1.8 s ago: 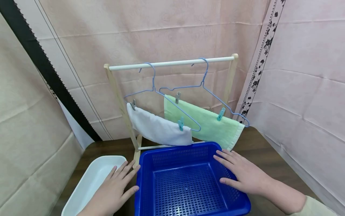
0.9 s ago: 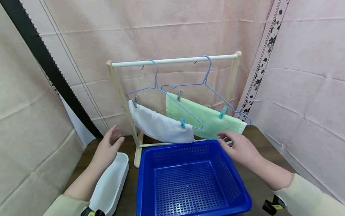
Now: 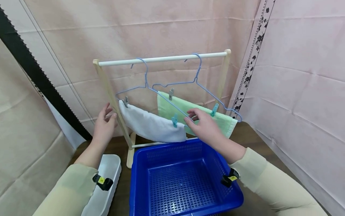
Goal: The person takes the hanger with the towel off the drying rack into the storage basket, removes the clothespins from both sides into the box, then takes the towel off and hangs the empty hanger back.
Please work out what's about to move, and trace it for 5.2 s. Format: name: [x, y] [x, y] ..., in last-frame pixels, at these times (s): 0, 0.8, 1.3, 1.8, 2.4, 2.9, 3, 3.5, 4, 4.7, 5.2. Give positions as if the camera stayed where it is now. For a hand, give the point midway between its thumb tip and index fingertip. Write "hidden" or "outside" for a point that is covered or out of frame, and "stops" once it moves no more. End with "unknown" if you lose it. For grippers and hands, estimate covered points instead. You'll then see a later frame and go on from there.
blue wire hanger: [147, 88] [146, 87] [147, 87] [148, 87] [149, 85] [154, 78] [155, 77] [160, 77] [169, 80] [170, 88] [172, 94]
white towel: [153, 126] [152, 125] [152, 125] [153, 126] [154, 125] [157, 123] [157, 123] [162, 125] [169, 130] [172, 138] [174, 143]
gray clothespin: [126, 101] [126, 101] [126, 101] [126, 102] [127, 102] [127, 97] [128, 97] [131, 98] [137, 101] [136, 112] [136, 119]
teal clothespin: [175, 122] [175, 121] [176, 120] [177, 119] [179, 117] [183, 113] [184, 112] [191, 113] [199, 118] [205, 125] [209, 130]
left hand: [110, 107] [112, 107] [112, 107] [113, 107] [113, 107] [114, 108] [114, 108] [114, 110] [115, 113] [114, 118] [115, 127]
right hand: [184, 115] [176, 110] [177, 107] [177, 107] [181, 104] [187, 99] [188, 98] [195, 99] [204, 103] [210, 111] [215, 115]

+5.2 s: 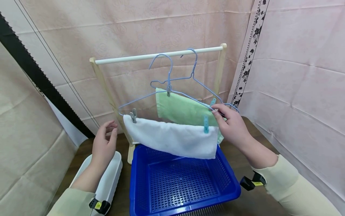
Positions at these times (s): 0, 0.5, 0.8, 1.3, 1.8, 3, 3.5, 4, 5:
blue wire hanger: [169, 91] [171, 97] [175, 100] [175, 107] [174, 112] stops
white towel: [171, 139] [174, 144] [177, 149] [178, 154] [179, 158] stops
gray clothespin: [134, 116] [133, 126] [135, 130] [136, 137] [137, 144] [137, 146] [137, 147] [135, 148] [133, 149]
teal clothespin: [206, 125] [211, 128] [214, 130] [215, 133] [215, 137] stops
left hand: [114, 124] [120, 132] [123, 135] [127, 140] [133, 143] [137, 145] [137, 148] [135, 149] [126, 148]
right hand: [211, 110] [215, 114] [218, 116] [218, 120] [218, 124] stops

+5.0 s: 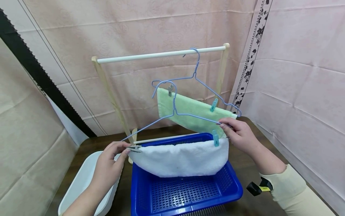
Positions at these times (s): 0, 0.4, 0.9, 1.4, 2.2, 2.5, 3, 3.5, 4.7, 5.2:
gray clothespin: [134, 148] [128, 146] [121, 145] [111, 145] [105, 153] [104, 154] hidden hidden [113, 162] [112, 163]
left hand: [128, 148] [123, 146] [115, 144] [109, 144] [109, 150] [107, 152] [103, 156] [107, 159] [110, 165] [111, 167]

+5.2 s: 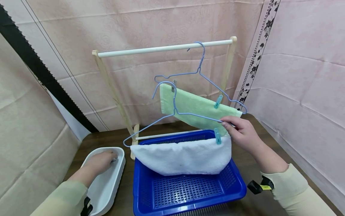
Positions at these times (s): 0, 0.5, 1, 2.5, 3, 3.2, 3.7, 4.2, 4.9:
gray clothespin: [114, 160] [114, 160] [114, 160] [108, 165] stops
left hand: [113, 163] [114, 163] [114, 162] [110, 158] [118, 161] [121, 162] [128, 161] [140, 162] [156, 154]

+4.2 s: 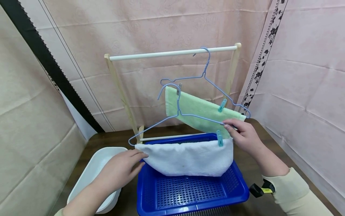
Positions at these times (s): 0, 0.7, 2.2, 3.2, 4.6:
white towel: [185, 158] [184, 158] [186, 162] [190, 164] [193, 166]
left hand: [145, 161] [161, 153] [198, 142] [215, 137] [218, 135]

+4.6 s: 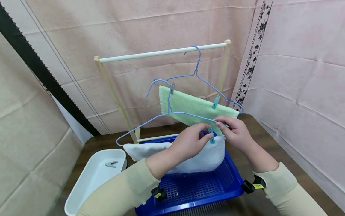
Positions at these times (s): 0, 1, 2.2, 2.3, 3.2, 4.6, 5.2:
white towel: [188, 163] [194, 162] [192, 160] [191, 159] [182, 156] stops
teal clothespin: [212, 136] [214, 137] [209, 132] [207, 132] [185, 134] [136, 146] [115, 156]
left hand: [212, 132] [212, 136] [206, 131] [205, 130] [184, 132] [136, 145] [115, 154]

